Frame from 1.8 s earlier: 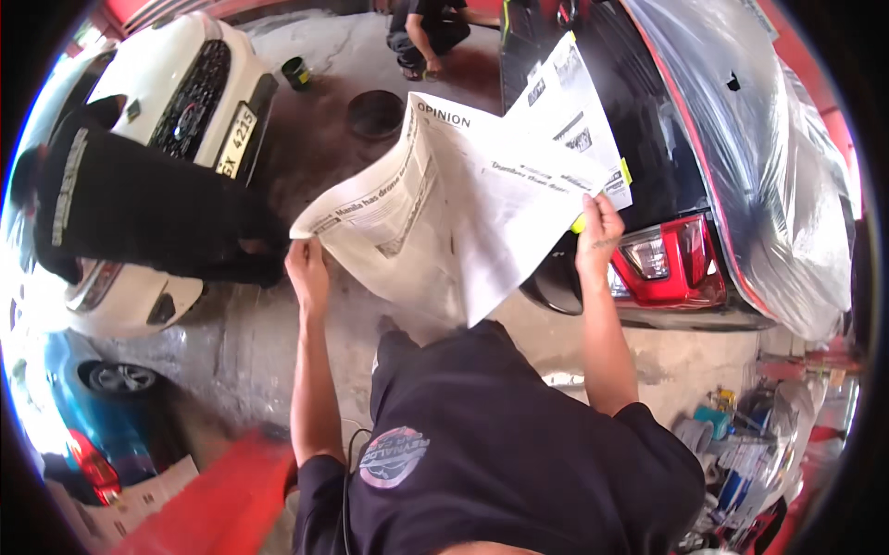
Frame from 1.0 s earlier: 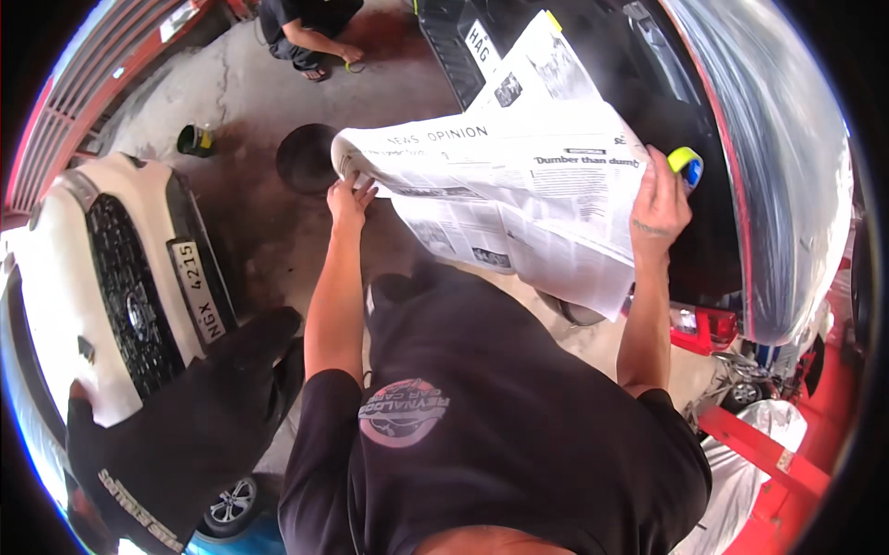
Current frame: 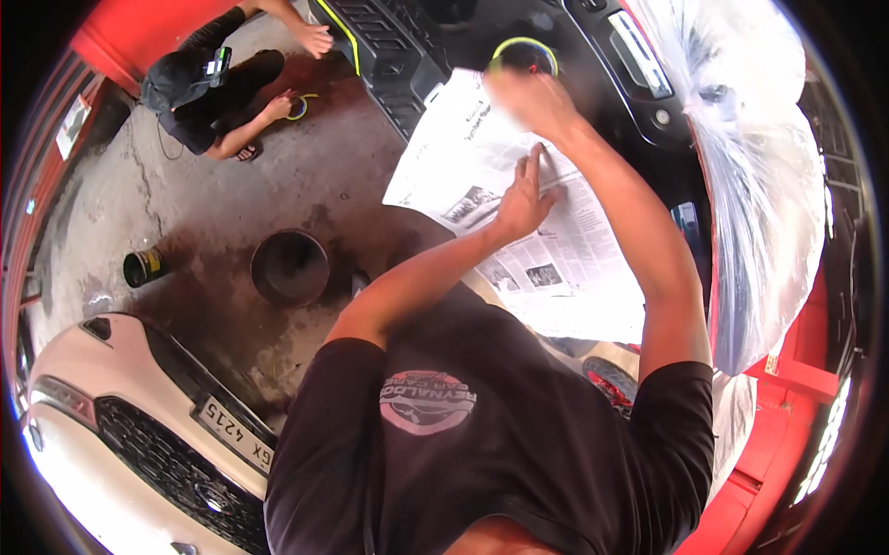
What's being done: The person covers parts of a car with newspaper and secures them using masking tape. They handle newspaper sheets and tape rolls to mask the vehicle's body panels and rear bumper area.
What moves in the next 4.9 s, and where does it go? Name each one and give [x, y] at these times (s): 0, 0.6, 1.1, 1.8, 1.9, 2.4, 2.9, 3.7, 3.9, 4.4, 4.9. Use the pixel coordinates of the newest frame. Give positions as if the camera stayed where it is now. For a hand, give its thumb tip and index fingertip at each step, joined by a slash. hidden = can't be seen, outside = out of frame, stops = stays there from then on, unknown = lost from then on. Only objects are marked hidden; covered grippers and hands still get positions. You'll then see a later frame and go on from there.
newspaper sheet: [514, 222] [501, 167] [508, 170] [463, 135] [456, 126] [467, 103] [529, 149] [495, 115] [471, 105] [453, 98] [489, 95]
yellow masking tape roll: [524, 64] [542, 124] [552, 170] [538, 163] [537, 159] [532, 147] [560, 220] [563, 225] [567, 234] [584, 240] [567, 234]
left hand: [556, 193]/[532, 146] [546, 134]/[516, 103] [534, 123]/[499, 83] [527, 113]/[478, 62] [526, 109]/[479, 61] [453, 31]/[437, 6] [441, 21]/[435, 3] [427, 11]/[417, 4] [449, 21]/[441, 11] [446, 17]/[442, 11] [423, 10]/[415, 0]
right hand: [510, 90]/[493, 72] [484, 22]/outside [543, 196]/[528, 173] [519, 180]/[509, 160] [522, 174]/[512, 152] [523, 154]/[513, 132] [556, 201]/[554, 202] [574, 207]/[579, 209] [586, 220]/[586, 218] [603, 216]/[598, 218] [578, 215]/[579, 212]

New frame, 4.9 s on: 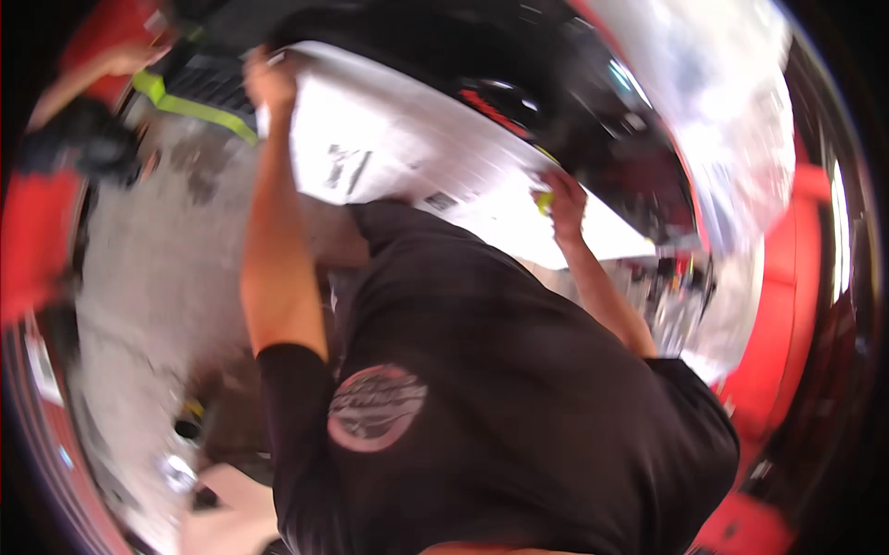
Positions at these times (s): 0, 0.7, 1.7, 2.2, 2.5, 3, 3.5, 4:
newspaper sheet: [438, 155] [468, 169] [373, 166] stops
yellow masking tape roll: [545, 201] [550, 193] [353, 80] [358, 51] [348, 63] [313, 77] [315, 90] [322, 97]
left hand: [285, 52]/[269, 46] [274, 47]/[265, 45] [321, 55]/[320, 43] [330, 50]/[329, 33] [343, 74]/[336, 60] [340, 94]/[330, 89] [354, 101]/[340, 83] [361, 110]/[350, 88]
right hand: [548, 180]/[546, 174] [534, 182]/[533, 176] [369, 91]/[340, 67] [383, 51]/[351, 47] [373, 56]/[347, 49] [352, 62]/[345, 53] [352, 82]/[341, 69] [361, 87]/[353, 77]

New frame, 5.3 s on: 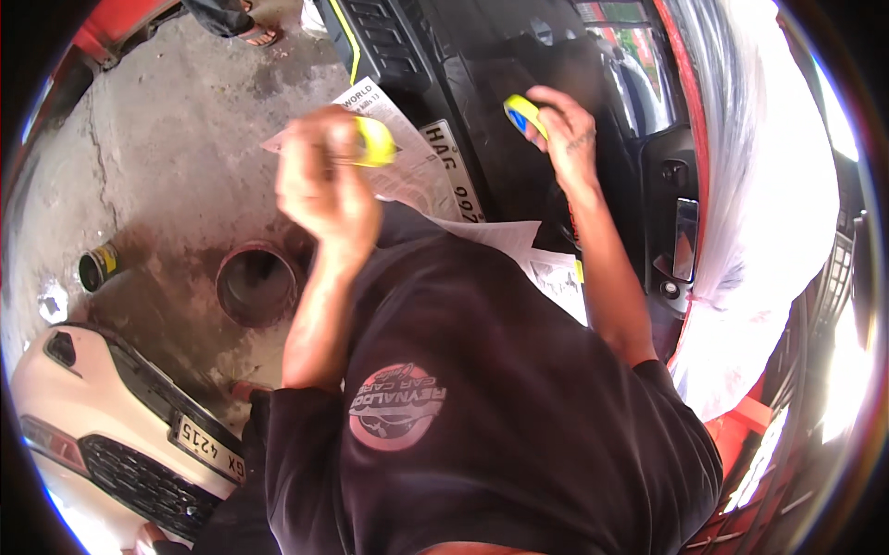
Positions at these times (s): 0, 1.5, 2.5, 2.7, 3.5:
newspaper sheet: [458, 229] [513, 200] [524, 201] [509, 183] [483, 156]
yellow masking tape roll: [526, 118] [568, 252] [541, 247] stops
strip of yellow masking tape: [372, 142] [505, 21] [502, 11] [518, 27] [462, 6]
left hand: [349, 119]/[353, 114] [469, 45]/[495, 7] [480, 41]/outside [495, 61]/[499, 13] [477, 29]/[459, 7]
right hand: [539, 114]/[526, 99] [552, 260]/[554, 259] [519, 254]/[519, 228] [539, 251]/[538, 228] [547, 246]/[546, 223]

